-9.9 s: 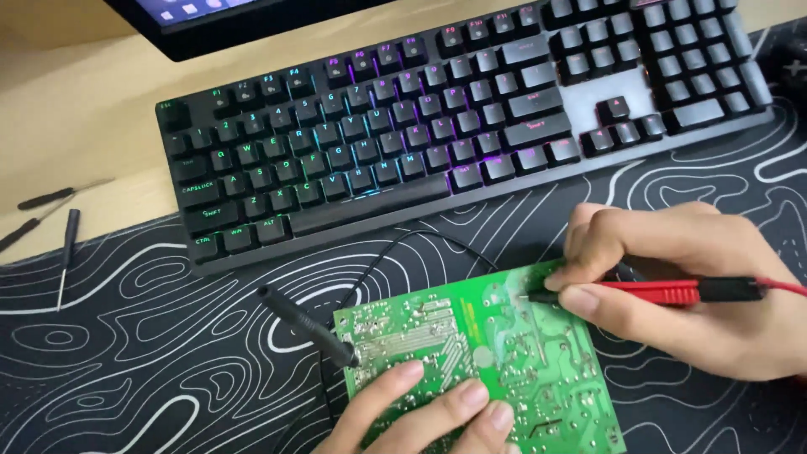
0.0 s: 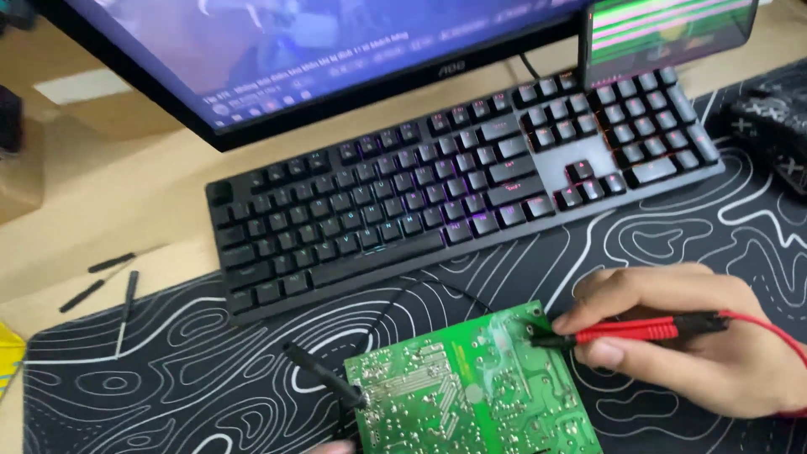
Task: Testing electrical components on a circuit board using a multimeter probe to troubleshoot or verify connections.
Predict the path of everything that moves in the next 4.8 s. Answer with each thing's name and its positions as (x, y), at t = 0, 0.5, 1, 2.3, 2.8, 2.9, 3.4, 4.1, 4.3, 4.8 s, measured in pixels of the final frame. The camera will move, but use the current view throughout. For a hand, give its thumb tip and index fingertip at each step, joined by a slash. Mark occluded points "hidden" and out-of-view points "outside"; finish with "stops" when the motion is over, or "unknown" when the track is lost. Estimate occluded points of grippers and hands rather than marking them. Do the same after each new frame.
red multimeter probe: (630, 332) (643, 346) (645, 353) hidden hidden hidden (600, 310) (563, 319) stops
black multimeter probe: (325, 376) (325, 376) (325, 376) (275, 415) (279, 397) (218, 389) (267, 391) (393, 446) (363, 345) (418, 350)
thin black wire: (414, 284) (414, 284) (414, 284) (414, 284) (414, 284) (414, 284) (414, 284) (559, 373) (647, 427) (618, 435)
right hand: (587, 355)/(562, 331) (593, 355)/(573, 347) (592, 352)/(572, 351) unknown

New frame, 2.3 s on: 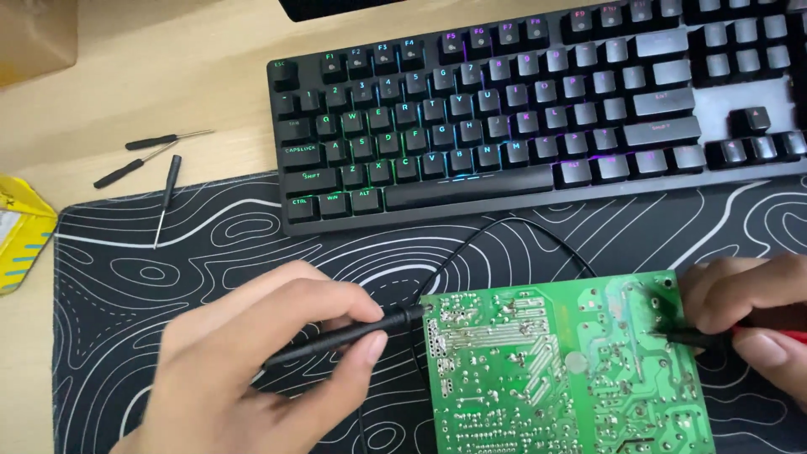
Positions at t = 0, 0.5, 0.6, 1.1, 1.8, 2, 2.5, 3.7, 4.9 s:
red multimeter probe: hidden hidden hidden (685, 292) (662, 277) stops
black multimeter probe: (338, 339) (342, 320) (276, 299) (307, 309) (550, 419) (513, 279) (608, 300) hidden (603, 292)
thin black wire: (482, 228) (482, 228) (482, 228) (482, 228) (670, 356) (792, 438) (728, 434) (731, 448) (725, 441)
left hand: (380, 334)/(383, 318) (388, 332)/(394, 305) (338, 321)/(344, 313) (328, 333)/(319, 299) outside (761, 408)/(650, 417) (777, 345)/outside (688, 330)/outside (745, 332)/(760, 248)

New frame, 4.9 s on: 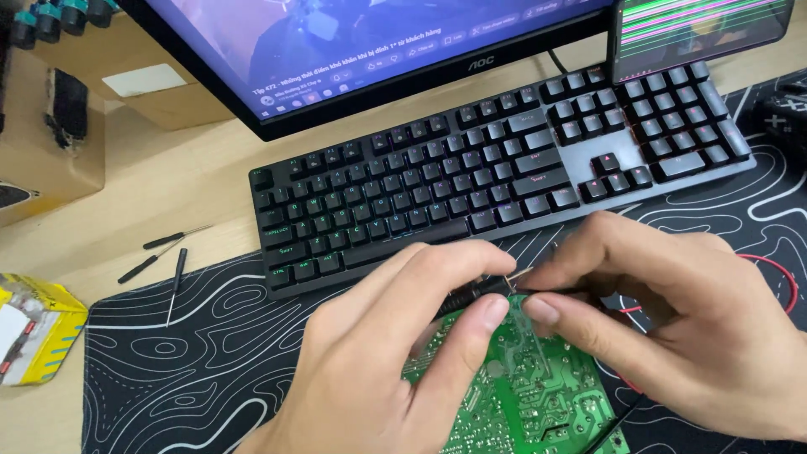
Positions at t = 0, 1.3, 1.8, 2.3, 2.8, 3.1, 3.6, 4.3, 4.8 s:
black multimeter probe: (456, 300) (470, 309) (468, 309) (464, 315) (461, 319) (471, 311) (479, 309) (492, 306) (478, 318)
thin black wire: (624, 414) (644, 337) (623, 423) (622, 427) (623, 430) (622, 426) (617, 431) (627, 426) (610, 419)
left hand: (495, 306)/(511, 259) (514, 309)/(531, 300) (503, 305)/(520, 299) (514, 304)/(529, 290) (501, 315)/(522, 305) (508, 312)/(524, 293) (502, 307)/(515, 304) (504, 302)/(510, 292) (514, 308)/(512, 303)
right hand: (534, 312)/(531, 297) (545, 321)/(566, 306) (552, 324)/(564, 303) (557, 323)/(584, 309) (552, 328)/(552, 322) (550, 315)/(541, 290) (539, 321)/(551, 310) (546, 315)/(540, 324) (544, 295)/(539, 286)

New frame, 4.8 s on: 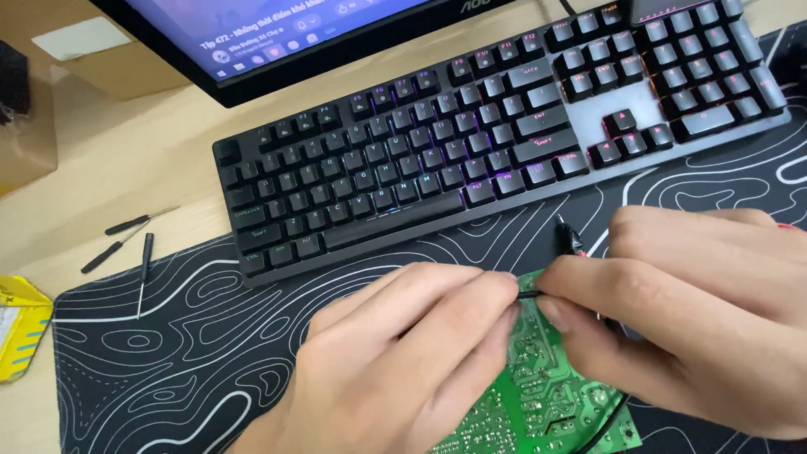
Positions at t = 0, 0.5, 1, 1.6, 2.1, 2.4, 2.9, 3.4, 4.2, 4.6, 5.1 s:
black multimeter probe: (469, 314) (453, 328) (435, 336) (415, 346) (444, 349) (432, 345) (407, 336) (440, 368) (408, 355) (259, 368) (271, 360)
thin black wire: (618, 410) (603, 429) (594, 435) (606, 412) (604, 398) (594, 424) (588, 440) (476, 244) (446, 242) (419, 245) (419, 245)
left hand: (513, 300)/(511, 294) (500, 310)/(520, 316) (499, 306)/(512, 329) (492, 300)/(509, 318) (511, 343)/(500, 359) (500, 308)/(511, 324) (500, 319)/(503, 309) (520, 368)/(527, 354) (454, 388)/(434, 352) (305, 372)/(290, 357) (302, 362)/(291, 352)
right hand: (548, 281)/(542, 271) (530, 310)/(539, 299) (526, 318)/(546, 331) (531, 322)/(548, 315) (525, 349)/(523, 328) (520, 342)/(538, 339) (533, 381)/(508, 338) (546, 378)/(493, 349) (562, 392)/(548, 370) outside/(425, 315) outside/(418, 309)

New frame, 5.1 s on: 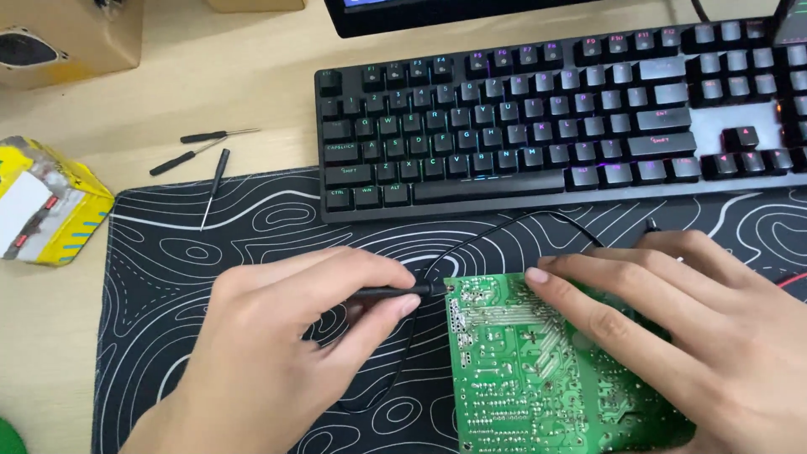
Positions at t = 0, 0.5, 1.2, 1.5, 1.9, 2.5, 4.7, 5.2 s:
red multimeter probe: (652, 228) (652, 228) (652, 228) (652, 228) (660, 294) (717, 268) (732, 345) (730, 349)
black multimeter probe: (385, 293) (388, 264) (398, 254) (391, 252) stops
left hand: (413, 302)/(406, 289) (422, 291)/(420, 274) (426, 285)/(436, 272) (419, 291)/(420, 223) outside/(358, 328) (536, 385)/(547, 386) unknown
right hand: outside/(535, 276) outside/(529, 290) outside/(532, 288) (748, 400)/(689, 265) (681, 355)/(719, 355) (745, 306)/(736, 240) (666, 331)/(646, 330) (652, 344)/(646, 335)

